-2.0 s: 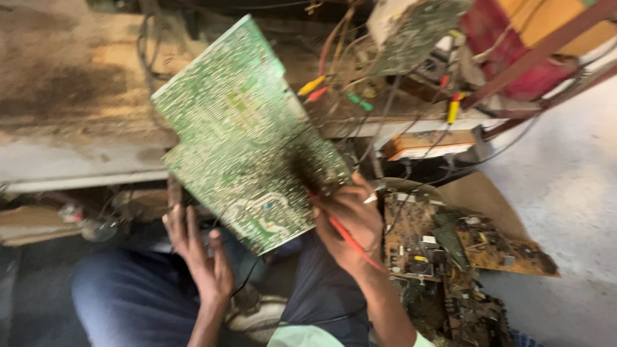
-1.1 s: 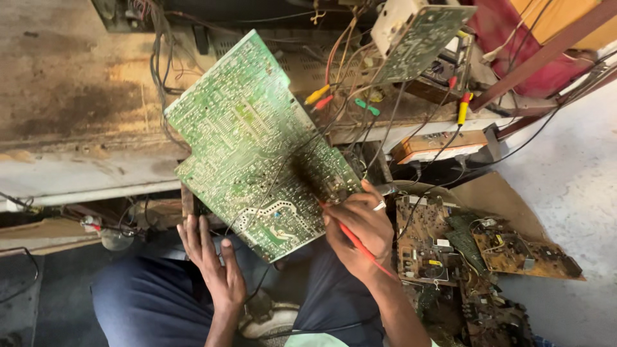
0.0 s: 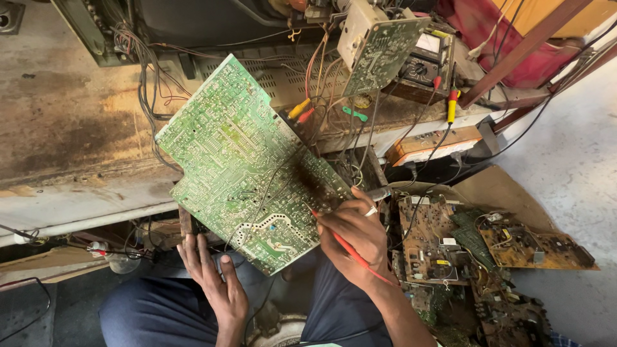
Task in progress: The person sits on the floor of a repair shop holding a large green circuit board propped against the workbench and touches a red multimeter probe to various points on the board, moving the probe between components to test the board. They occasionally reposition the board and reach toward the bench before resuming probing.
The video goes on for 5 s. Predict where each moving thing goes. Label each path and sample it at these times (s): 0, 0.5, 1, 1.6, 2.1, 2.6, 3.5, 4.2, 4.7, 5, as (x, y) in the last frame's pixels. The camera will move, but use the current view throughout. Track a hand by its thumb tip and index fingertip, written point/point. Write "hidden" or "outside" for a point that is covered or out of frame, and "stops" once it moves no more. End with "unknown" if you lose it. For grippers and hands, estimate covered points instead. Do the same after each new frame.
red multimeter probe: (342, 242) (342, 242) (338, 242) (338, 248) (335, 245) (331, 227) (335, 234) (344, 252) (292, 253) (253, 259)
left hand: (224, 257)/(201, 237) (225, 257)/(200, 236) (223, 258)/(199, 238) (222, 261)/(200, 240) (222, 261)/(200, 243) (228, 240)/(201, 222) (224, 248)/(203, 233) (214, 258)/(193, 238) (197, 260)/(179, 238) (187, 260)/(173, 239)
right hand: (321, 224)/(318, 215) (318, 223)/(317, 217) (316, 224)/(315, 216) (316, 228)/(314, 220) (319, 229)/(318, 219) (323, 221)/(320, 209) (321, 221)/(320, 212) (323, 234)/(325, 222) (274, 237)/(275, 224) (235, 244)/(235, 229)

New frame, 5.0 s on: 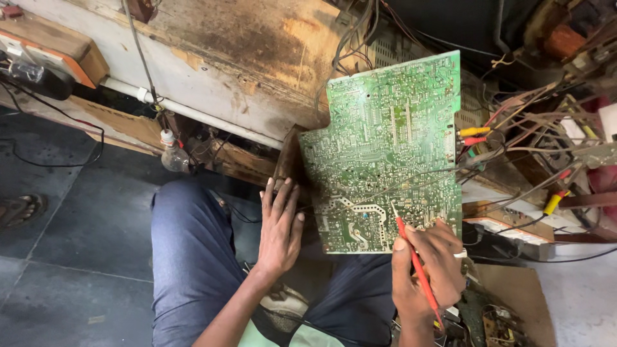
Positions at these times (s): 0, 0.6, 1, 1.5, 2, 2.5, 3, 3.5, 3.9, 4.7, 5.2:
red multimeter probe: (416, 262) (382, 243) (386, 227) (392, 227) (402, 221) (407, 197) (407, 192) (404, 191) (404, 190) (385, 197) (371, 200)
right hand: (400, 237)/(409, 226) (366, 221)/(376, 209) (371, 213)/(384, 208) (375, 213)/(386, 205) (390, 213)/(399, 197) (398, 190)/(404, 175) (398, 185)/(405, 169) (394, 184)/(403, 170) (395, 183)/(401, 169) (378, 190)/(382, 175) (363, 195)/(367, 180)

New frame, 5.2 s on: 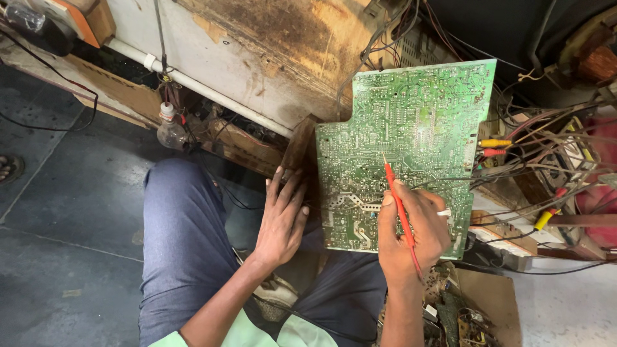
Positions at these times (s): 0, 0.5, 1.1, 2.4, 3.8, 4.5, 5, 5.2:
red multimeter probe: (399, 202) (405, 202) (395, 204) (414, 210) (491, 236) (609, 301) outside (615, 284)
left hand: (304, 207)/(304, 184) (305, 208)/(305, 183) (304, 209)/(306, 183) (320, 199)/(316, 172) (316, 219)/(316, 191) (319, 220)/(315, 190) (329, 226)/(323, 191) (330, 231)/(322, 195)
right hand: (390, 196)/(398, 181) (395, 194)/(403, 180) (388, 196)/(394, 182) (407, 205)/(421, 186) (479, 233)/(499, 221) (607, 306)/outside (612, 303)/(615, 279) (541, 262)/(547, 245)

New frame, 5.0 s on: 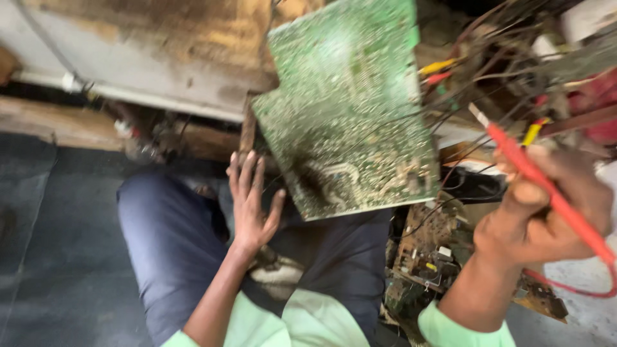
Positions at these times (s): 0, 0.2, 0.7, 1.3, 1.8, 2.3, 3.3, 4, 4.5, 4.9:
red multimeter probe: (545, 185) (535, 169) (514, 132) (486, 82) outside outside (487, 19) (437, 207) (485, 275) (526, 270)
left hand: (280, 192)/(262, 159) (284, 197)/(263, 162) (295, 219)/(260, 164) (301, 227)/(260, 162) (300, 224)/(251, 158) (270, 162)/(264, 142) (298, 214)/(259, 163) (310, 223)/(263, 164) (325, 235)/(276, 181) (334, 238)/(288, 185)
right hand: (534, 189)/(543, 164) (469, 168)/(477, 149) (444, 163)/(450, 148) (451, 101)/(462, 89) outside outside outside (419, 191)/(422, 179) (466, 255)/(472, 244) (519, 264)/(527, 244)

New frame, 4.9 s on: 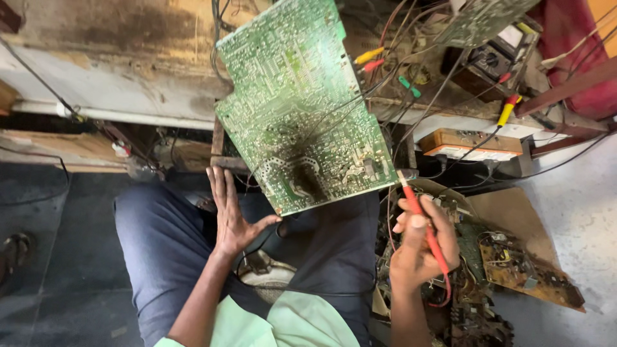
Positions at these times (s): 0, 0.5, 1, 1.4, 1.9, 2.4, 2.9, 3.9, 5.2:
red multimeter probe: (424, 222) (425, 212) (419, 210) (450, 199) (523, 87) (527, 83) (532, 79) (357, 174) (355, 176)
left hand: (280, 220)/(224, 171) (280, 214)/(227, 165) (279, 211)/(227, 164) (277, 210)/(227, 164) (276, 212)/(226, 164) (277, 208)/(226, 160) stops
right hand: (416, 216)/(426, 198) (420, 205)/(429, 187) (410, 200)/(421, 185) (447, 191)/(459, 171) (509, 72)/(541, 57) (491, 43)/(502, 30) (525, 68)/(513, 62) (343, 161)/(347, 152) (340, 162)/(342, 151)

